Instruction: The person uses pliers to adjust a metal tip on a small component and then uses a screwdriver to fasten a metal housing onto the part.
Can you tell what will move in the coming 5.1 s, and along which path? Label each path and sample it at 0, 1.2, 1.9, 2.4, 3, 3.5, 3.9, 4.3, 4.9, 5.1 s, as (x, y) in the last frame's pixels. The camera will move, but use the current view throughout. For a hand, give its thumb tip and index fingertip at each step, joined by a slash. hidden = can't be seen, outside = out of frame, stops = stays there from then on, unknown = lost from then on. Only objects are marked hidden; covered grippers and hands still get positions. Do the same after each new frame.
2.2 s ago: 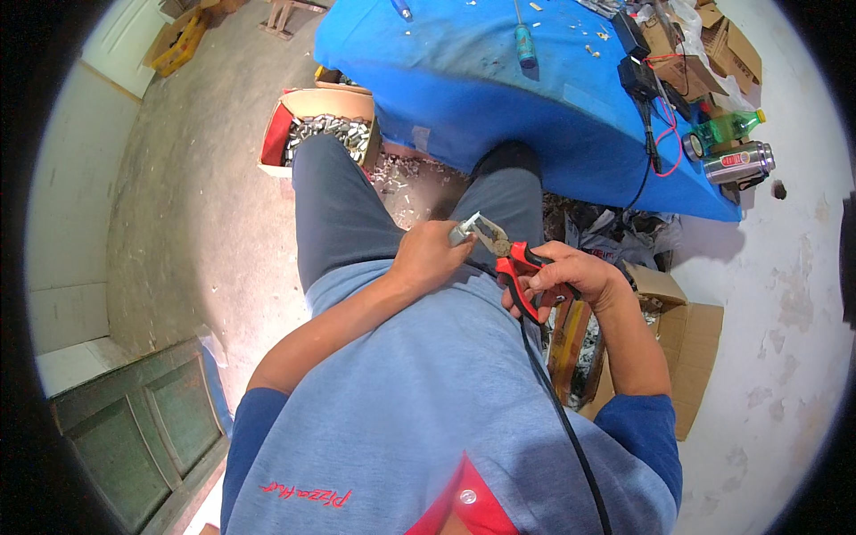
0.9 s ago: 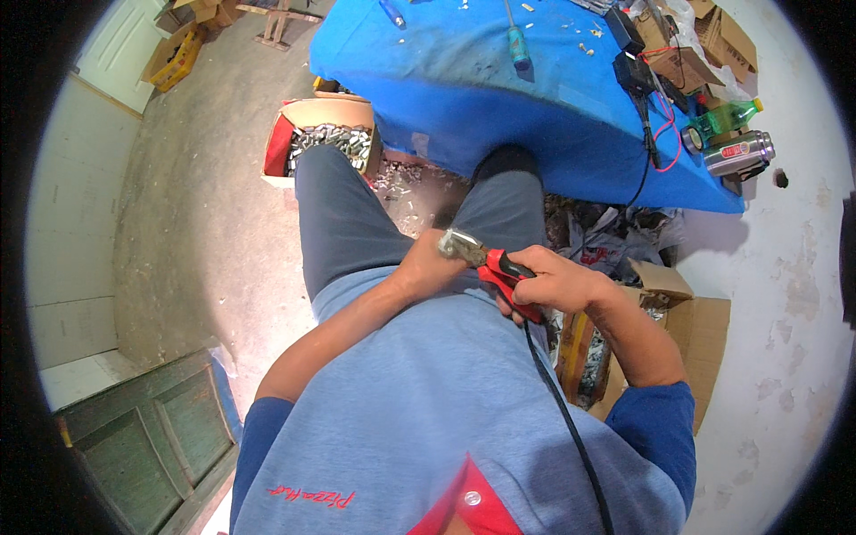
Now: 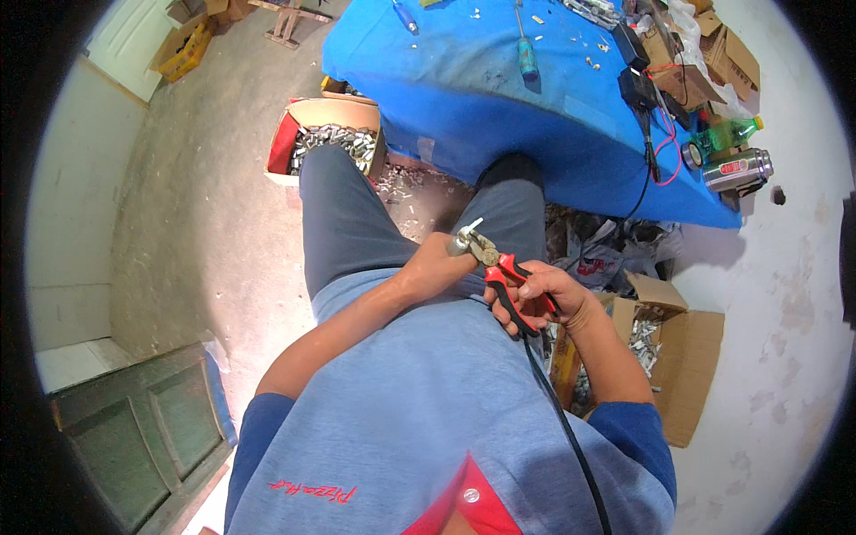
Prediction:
red-and-black pliers: (502, 272) (503, 268) (507, 272) (506, 272) (502, 273) (504, 272) (499, 272) (492, 262) (513, 254) (507, 248)
small silver cylindrical component: (459, 242) (459, 235) (461, 241) (460, 239) (459, 237) (459, 238) (453, 237) (447, 231) (440, 232) (447, 233)
left hand: (479, 255)/(482, 263) (468, 246)/(460, 249) (471, 248)/(463, 247) (470, 246)/(463, 245) (471, 245)/(468, 241) (469, 248)/(466, 241) (460, 242)/(459, 241) (458, 235)/(450, 240) stops
right hand: (527, 293)/(490, 297) (533, 286)/(492, 290) (538, 288)/(496, 302) (534, 286)/(497, 305) (519, 292)/(494, 299) (530, 290)/(496, 304) (521, 286)/(491, 304) (502, 281)/(500, 265) (524, 285)/(510, 248) (520, 280)/(524, 229)

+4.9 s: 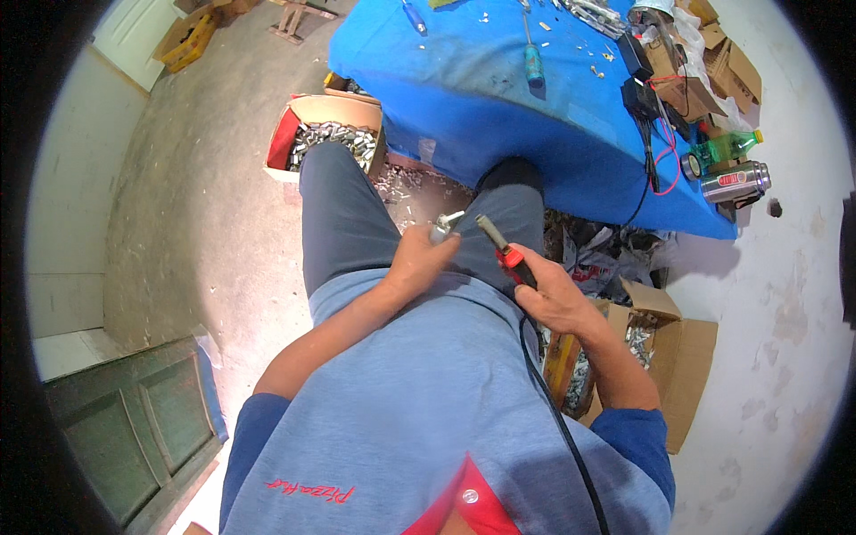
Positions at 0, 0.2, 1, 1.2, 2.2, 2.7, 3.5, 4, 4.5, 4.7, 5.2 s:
red-and-black pliers: (511, 257) (505, 251) (502, 249) (504, 250) (504, 250) (499, 251) (511, 223) (578, 158) (586, 102) stops
small silver cylindrical component: (439, 233) (446, 234) (456, 233) (457, 234) (457, 233) (455, 232) (444, 234) (444, 238) (438, 241) (443, 243) (426, 240)
right hand: (521, 288)/(509, 251) (517, 283)/(522, 233) (510, 281)/(523, 234) (514, 280)/(525, 235) (516, 278)/(521, 252) (509, 272)/(519, 259) (509, 255)/(493, 230) (566, 176)/(571, 165) (548, 126)/(552, 129) (457, 233)/(449, 228) (434, 238)/(430, 228)

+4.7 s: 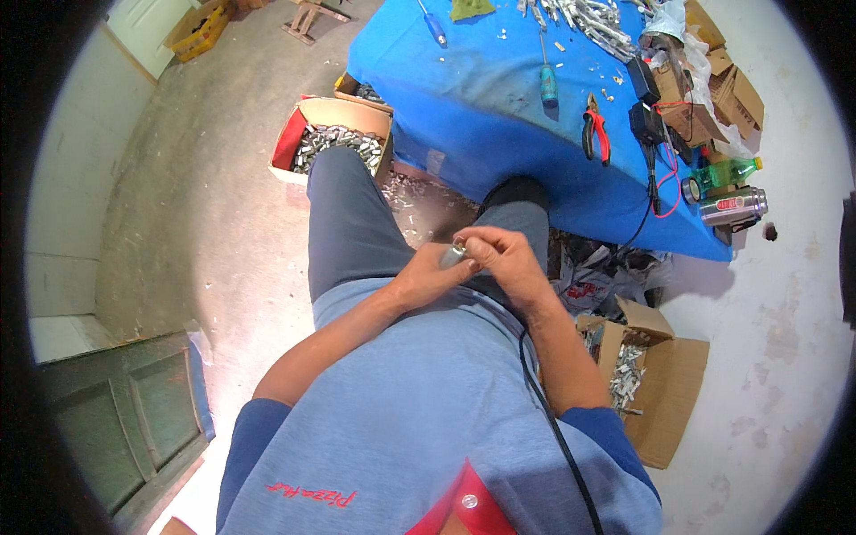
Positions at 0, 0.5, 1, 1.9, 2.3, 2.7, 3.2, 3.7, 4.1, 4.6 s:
small silver cylindrical component: (452, 255) (435, 251) (427, 246) (439, 228) (391, 148) hidden hidden hidden hidden hidden
left hand: (477, 263)/(466, 276) (456, 253)/(459, 253) (450, 248)/(455, 245) (449, 239)/(451, 249) (441, 232)/(440, 250) (432, 236)/(426, 251) (432, 234)/(425, 247) (427, 232)/(420, 246) (426, 231)/(420, 244) (423, 230)/(416, 241)
right hand: (467, 247)/(459, 241) (443, 251)/(440, 241) (435, 246)/(427, 237) (445, 211)/(437, 214) (425, 156)/(422, 160) (472, 208)/(475, 206) (494, 206)/(501, 203) (504, 150)/(505, 148) (534, 70)/(537, 68) (523, 18)/(531, 23)

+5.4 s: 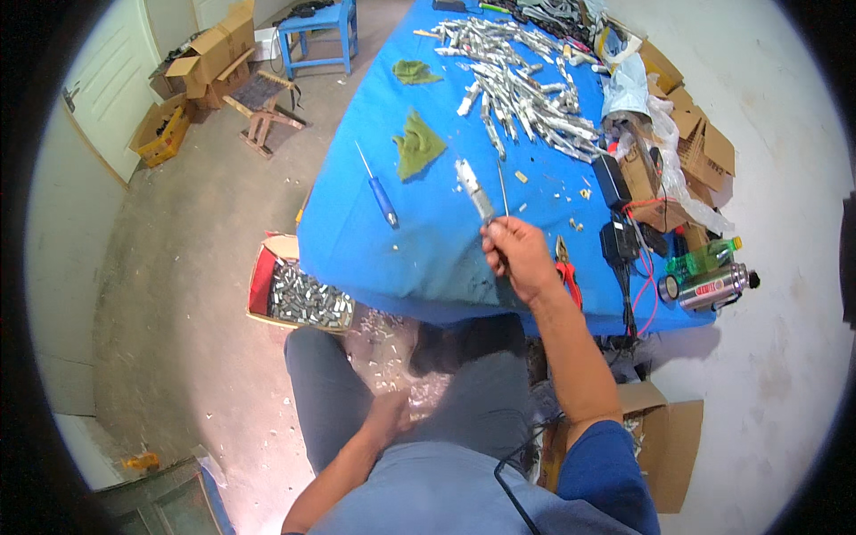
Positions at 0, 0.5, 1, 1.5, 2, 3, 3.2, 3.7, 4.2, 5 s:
long silver-white metal housing part: (475, 193) (460, 347) (474, 375) (465, 331) (453, 294) (458, 288) (457, 288) (457, 288) (455, 285) (449, 287)
teal-handled screwdriver: (507, 210) (507, 210) (507, 210) (507, 210) (510, 232) (548, 359) (543, 363) (544, 361) (547, 353) (525, 370)
left hand: (407, 389)/(405, 403) (386, 351)/(401, 380) (442, 367)/(450, 384) (455, 346)/(447, 364) (450, 307)/(436, 320) (456, 300)/(445, 314) (456, 300)/(444, 314) (456, 302)/(443, 313) (454, 300)/(439, 314) (445, 302)/(430, 317)
right hand: (491, 224)/(484, 232) (493, 329)/(485, 328) (485, 339)/(481, 338) (523, 262)/(523, 252) (513, 252)/(521, 239) (556, 378)/(557, 351) (553, 378)/(552, 355) (558, 375)/(553, 351) (561, 369)/(554, 346) (536, 379)/(530, 359)

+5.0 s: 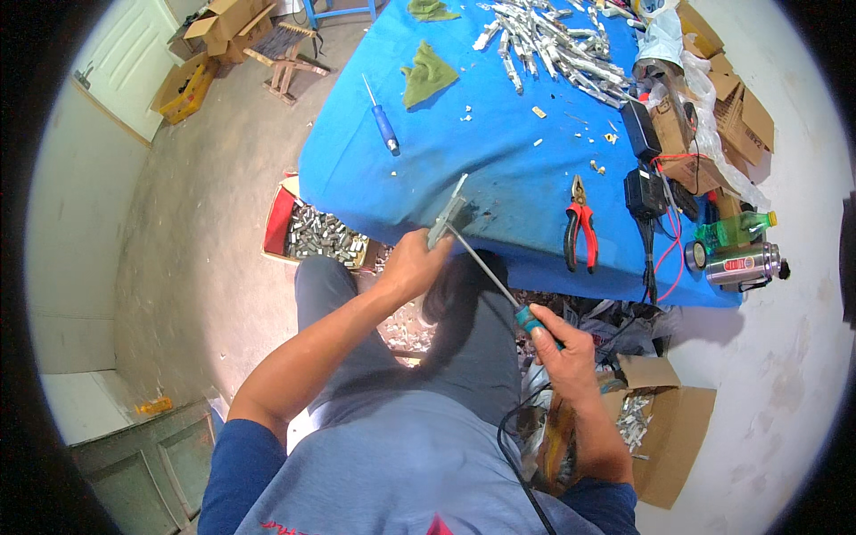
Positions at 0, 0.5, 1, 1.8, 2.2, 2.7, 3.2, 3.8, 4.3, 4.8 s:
teal-handled screwdriver: (526, 317) (552, 296) (543, 289) (555, 264) (539, 266) (551, 269) (546, 269) (521, 288) stops
right hand: (537, 330)/(534, 307) (560, 315)/(560, 290) (554, 310)/(550, 286) (571, 277)/(562, 258) (557, 281)/(548, 258) (569, 288)/(561, 264) (562, 284)/(554, 263) (532, 309)/(532, 282) (530, 319)/(530, 284) (534, 305)/(526, 282)

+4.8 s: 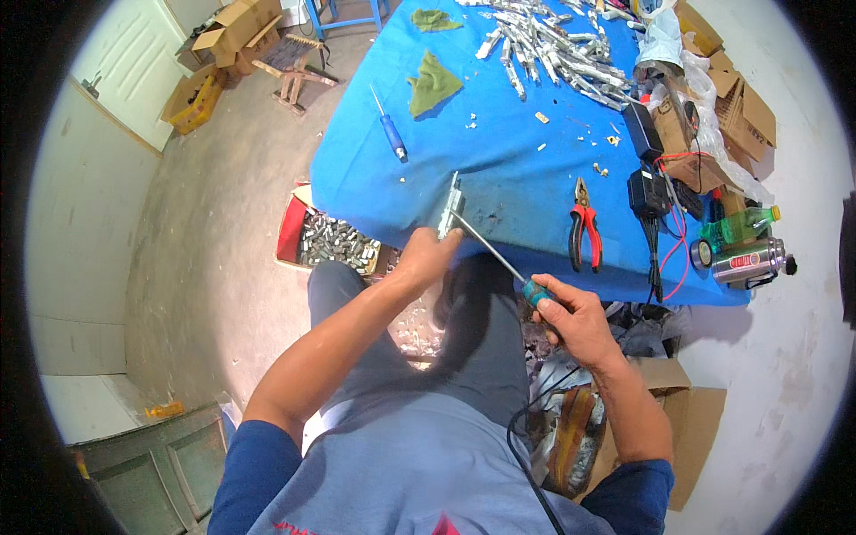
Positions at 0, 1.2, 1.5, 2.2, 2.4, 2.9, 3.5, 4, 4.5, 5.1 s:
long silver-white metal housing part: (451, 210) (451, 210) (445, 205) (449, 209) (451, 211) (451, 209) (446, 205) (448, 212) (463, 263) (462, 283)
teal-handled screwdriver: (531, 290) (532, 286) (516, 287) (538, 285) (539, 284) (531, 279) (522, 281) (563, 265) (503, 227) (479, 222)
left hand: (460, 230)/(447, 255) (461, 231)/(449, 254) (461, 227)/(452, 254) (459, 232)/(447, 255) (460, 233)/(448, 255) (461, 232)/(446, 256) (462, 225)/(446, 250) (461, 228)/(444, 257) (456, 285)/(449, 323) (464, 298)/(466, 334)
right hand: (540, 305)/(533, 283) (536, 304)/(536, 275) (525, 307)/(525, 280) (548, 296)/(540, 278) (547, 293)/(538, 277) (538, 292)/(536, 270) (525, 302)/(524, 273) (570, 272)/(570, 247) (489, 240)/(486, 234) (462, 248)/(475, 233)

